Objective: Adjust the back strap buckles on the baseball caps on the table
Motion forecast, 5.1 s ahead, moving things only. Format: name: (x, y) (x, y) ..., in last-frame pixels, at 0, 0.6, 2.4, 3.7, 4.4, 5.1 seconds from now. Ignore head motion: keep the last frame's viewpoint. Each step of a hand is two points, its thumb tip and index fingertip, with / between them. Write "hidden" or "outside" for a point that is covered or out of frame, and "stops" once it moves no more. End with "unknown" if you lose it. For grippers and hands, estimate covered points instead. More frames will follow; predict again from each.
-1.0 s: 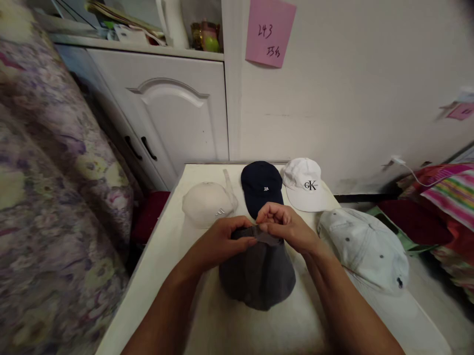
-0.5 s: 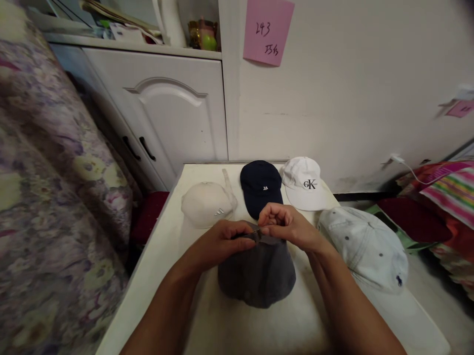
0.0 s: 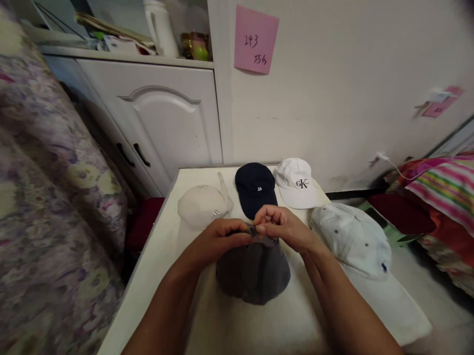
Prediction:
gray baseball cap with Always lettering: (253, 270) (278, 324) outside (304, 329) (296, 324) (293, 320)
left hand: (253, 237)/(250, 247) (283, 330)/(278, 333) (276, 353)/(282, 288) (255, 278)/(266, 274) (251, 262)/(263, 263) (250, 257)/(265, 253)
right hand: (256, 231)/(257, 227) (302, 307)/(298, 297) (386, 351)/(320, 321) (316, 264)/(306, 261) (312, 253)/(302, 259) (306, 257)/(296, 260)

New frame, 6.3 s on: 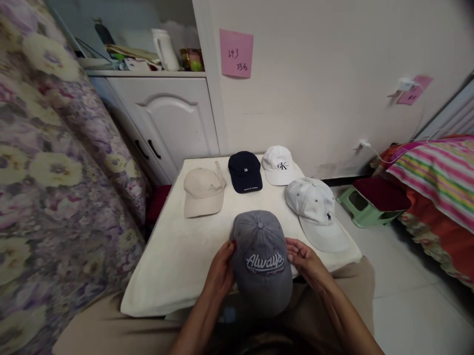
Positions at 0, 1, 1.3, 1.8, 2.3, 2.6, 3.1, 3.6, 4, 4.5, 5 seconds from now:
gray baseball cap with Always lettering: (261, 260) (264, 222) (266, 225) (266, 224) (265, 223) (266, 225) (267, 226) (266, 227) (264, 228) stops
left hand: (240, 246)/(241, 237) (242, 219)/(241, 212) (243, 220)/(242, 211) (238, 213)/(238, 203) (237, 210)/(241, 204) (238, 222)/(237, 216) (248, 235)/(238, 221) (246, 236)/(239, 222) (242, 240)/(235, 227) (216, 228)/(209, 222) (198, 210)/(198, 203)
right hand: (287, 256)/(284, 240) (284, 222)/(282, 218) (285, 223)/(282, 220) (286, 223)/(282, 220) (286, 224)/(282, 221) (286, 225)/(283, 221) (287, 226)/(283, 222) (286, 227)/(283, 222) (289, 226)/(286, 222) (239, 275)/(232, 274) (214, 278)/(207, 278)

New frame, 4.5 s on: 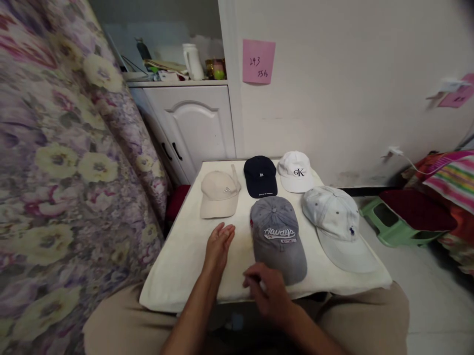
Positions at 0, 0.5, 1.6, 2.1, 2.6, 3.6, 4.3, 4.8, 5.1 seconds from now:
beige baseball cap: (220, 193) (219, 192) (211, 269) (214, 281) (204, 275) (224, 343) outside outside outside
left hand: (230, 231)/(224, 224) (213, 210)/(213, 204) (205, 322)/(202, 298) (188, 315)/(192, 302) unknown
right hand: (252, 283)/(244, 281) (226, 281)/(219, 280) (242, 243)/(234, 243) (252, 248)/(236, 247) (257, 219)/(242, 217) (265, 309)/(258, 298) (291, 333)/(275, 311) (283, 313)/(276, 301) (271, 301)/(263, 291)

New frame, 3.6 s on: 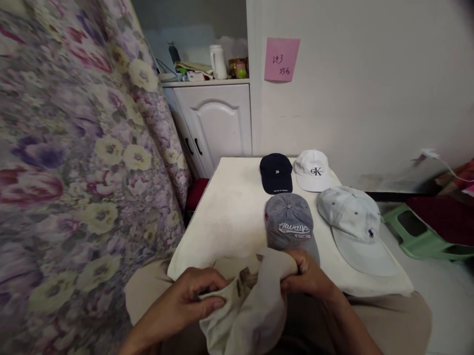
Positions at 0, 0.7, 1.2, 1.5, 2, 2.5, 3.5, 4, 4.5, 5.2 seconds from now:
beige baseball cap: (247, 305) (258, 313) (265, 319) (265, 322) (267, 325) (271, 323) (258, 321) (258, 315) (230, 243) (241, 270)
left hand: (223, 298)/(226, 301) (224, 273)/(233, 259) (239, 279)/(236, 288) (241, 286)/(245, 292) (251, 283)/(253, 285) (252, 286)/(263, 272) (243, 280)/(250, 286) (225, 274)/(232, 280) (193, 239)/(198, 236) (233, 261)/(232, 272)
right hand: (280, 288)/(273, 279) (304, 309)/(289, 290) (297, 291)/(291, 281) (287, 280)/(279, 271) (268, 291)/(261, 287) (263, 285)/(259, 280) (276, 256)/(266, 259) (277, 241)/(273, 252) (267, 191)/(265, 199) (255, 251)/(258, 255)

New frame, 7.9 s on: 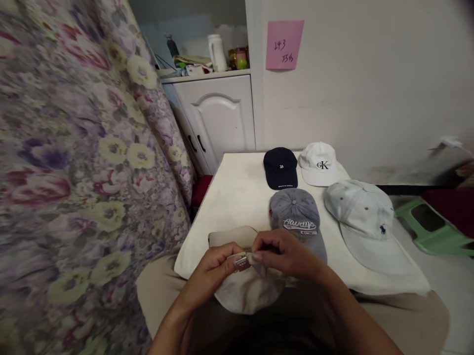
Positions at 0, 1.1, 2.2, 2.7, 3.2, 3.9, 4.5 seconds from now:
right hand: (253, 259)/(256, 264) (255, 262)/(258, 263) (252, 253)/(255, 251) (256, 254)/(258, 256) (260, 251)/(263, 256) (259, 261)/(264, 266) (258, 266)/(264, 270)

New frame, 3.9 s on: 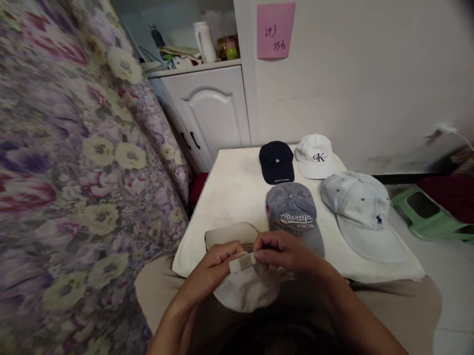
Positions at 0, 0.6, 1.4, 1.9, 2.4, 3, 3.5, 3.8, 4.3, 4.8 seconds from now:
beige baseball cap: (244, 273) (246, 276) (248, 277) (250, 279) (248, 282) stops
left hand: (247, 257)/(237, 269) (247, 257)/(237, 273) (251, 258)/(239, 273) (251, 255)/(239, 272) (254, 259)/(244, 273) (255, 260)/(244, 271) (257, 260)/(242, 272) (255, 257)/(236, 269) (257, 257)/(239, 270) (254, 260)/(239, 274)
right hand: (254, 259)/(260, 264) (253, 264)/(259, 267) (256, 263)/(260, 265) (252, 267)/(257, 265) (262, 260)/(267, 264) (259, 261)/(266, 265) (255, 269)/(264, 265) (254, 276)/(262, 268) (255, 275)/(265, 268) (261, 274)/(261, 266)

